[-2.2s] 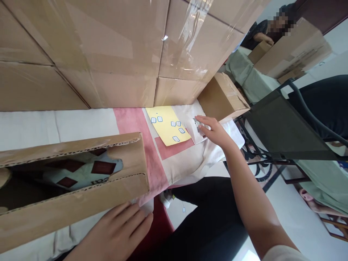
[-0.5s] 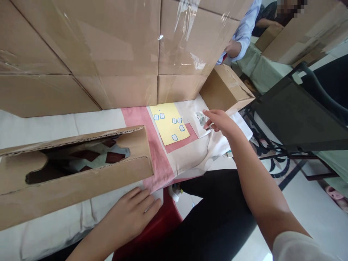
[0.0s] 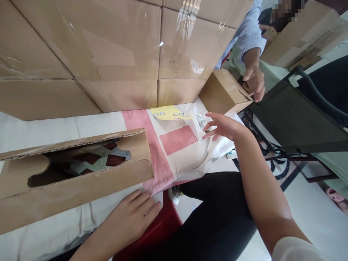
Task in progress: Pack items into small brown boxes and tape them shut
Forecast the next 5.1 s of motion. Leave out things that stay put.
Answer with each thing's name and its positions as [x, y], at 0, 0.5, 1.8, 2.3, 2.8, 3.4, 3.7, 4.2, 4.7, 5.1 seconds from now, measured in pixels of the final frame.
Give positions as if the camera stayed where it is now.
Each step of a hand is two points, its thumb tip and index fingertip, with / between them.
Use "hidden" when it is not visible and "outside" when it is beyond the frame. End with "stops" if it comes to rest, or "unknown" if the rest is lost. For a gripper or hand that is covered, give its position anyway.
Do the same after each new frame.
small white packet of seal stickers: [197, 125] [198, 124] [197, 119] [195, 119] [195, 119] [195, 119] [196, 119] [194, 117] stops
right hand: [206, 114]/[205, 116] [205, 114]/[203, 117] [200, 121]/[203, 114] [201, 118]/[204, 113] [201, 118]/[200, 110] [199, 121]/[196, 111] [202, 116]/[199, 110] [203, 114]/[205, 112] stops

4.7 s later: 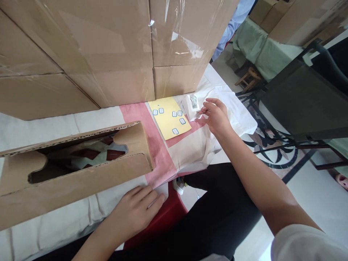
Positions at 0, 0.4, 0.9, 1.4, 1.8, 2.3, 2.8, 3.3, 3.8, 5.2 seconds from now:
small white packet of seal stickers: [192, 106] [193, 105] [192, 105] [193, 104] [193, 103] [196, 102] [198, 101] [209, 98] [214, 98] [217, 99]
right hand: [203, 103]/[207, 100] [203, 104]/[207, 100] [205, 103]/[209, 100] [205, 103]/[209, 100] [206, 101]/[211, 99] [209, 99]/[214, 99] [214, 96]/[220, 98] [223, 93]/[231, 94] [222, 93]/[231, 94] [226, 89]/[234, 93]

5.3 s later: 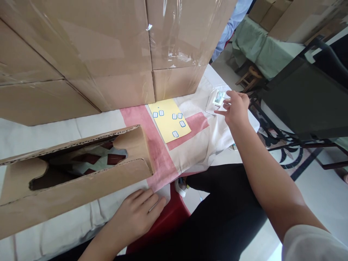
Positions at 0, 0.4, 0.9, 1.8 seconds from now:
small white packet of seal stickers: [217, 100] [216, 100] [206, 100] [207, 99]
right hand: [225, 90]/[232, 94] [222, 94]/[230, 95] [223, 96]/[230, 97] [214, 108]/[220, 106]

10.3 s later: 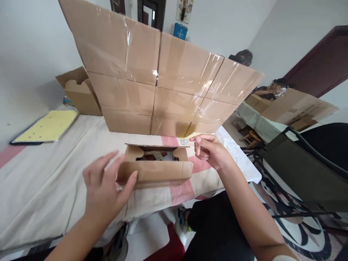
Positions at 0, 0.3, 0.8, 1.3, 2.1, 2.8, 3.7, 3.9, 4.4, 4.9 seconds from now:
small brown cardboard box: [157, 165] [157, 164] [167, 165] [167, 166] [166, 166] stops
clear tape seal sticker: [184, 142] [179, 147] [179, 157] stops
left hand: [133, 173]/[125, 154] [132, 164]/[131, 141] [157, 179]/[156, 168] [156, 179]/[156, 169] [155, 180]/[157, 169] [155, 181]/[158, 169] [155, 183]/[158, 169] [155, 183]/[158, 170] [155, 184]/[159, 170] [155, 186]/[159, 171]
right hand: [196, 138]/[190, 141] [191, 155]/[182, 142] [187, 161]/[183, 156] [187, 160]/[186, 160] [186, 162]/[184, 139] [183, 158]/[184, 141] [183, 159]/[185, 141] [183, 159]/[184, 141] [181, 160]/[183, 141] [180, 160]/[181, 142]

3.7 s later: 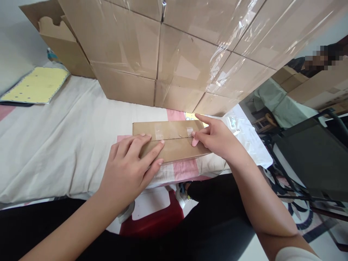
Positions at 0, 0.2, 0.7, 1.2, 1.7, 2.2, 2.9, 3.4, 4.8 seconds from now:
left hand: [157, 158]/[162, 144] [158, 159]/[162, 144] [158, 159]/[162, 145] [158, 162]/[163, 146] [158, 162]/[163, 147] [158, 162]/[162, 146] [157, 163]/[162, 147] [157, 164]/[162, 147] [157, 166]/[162, 148]
right hand: [192, 135]/[196, 114] [192, 135]/[195, 115] [190, 136]/[193, 114] [189, 136]/[191, 115] [191, 133]/[192, 116] [190, 132]/[190, 116] [191, 130]/[189, 117] [190, 130]/[188, 119] [189, 128]/[185, 118]

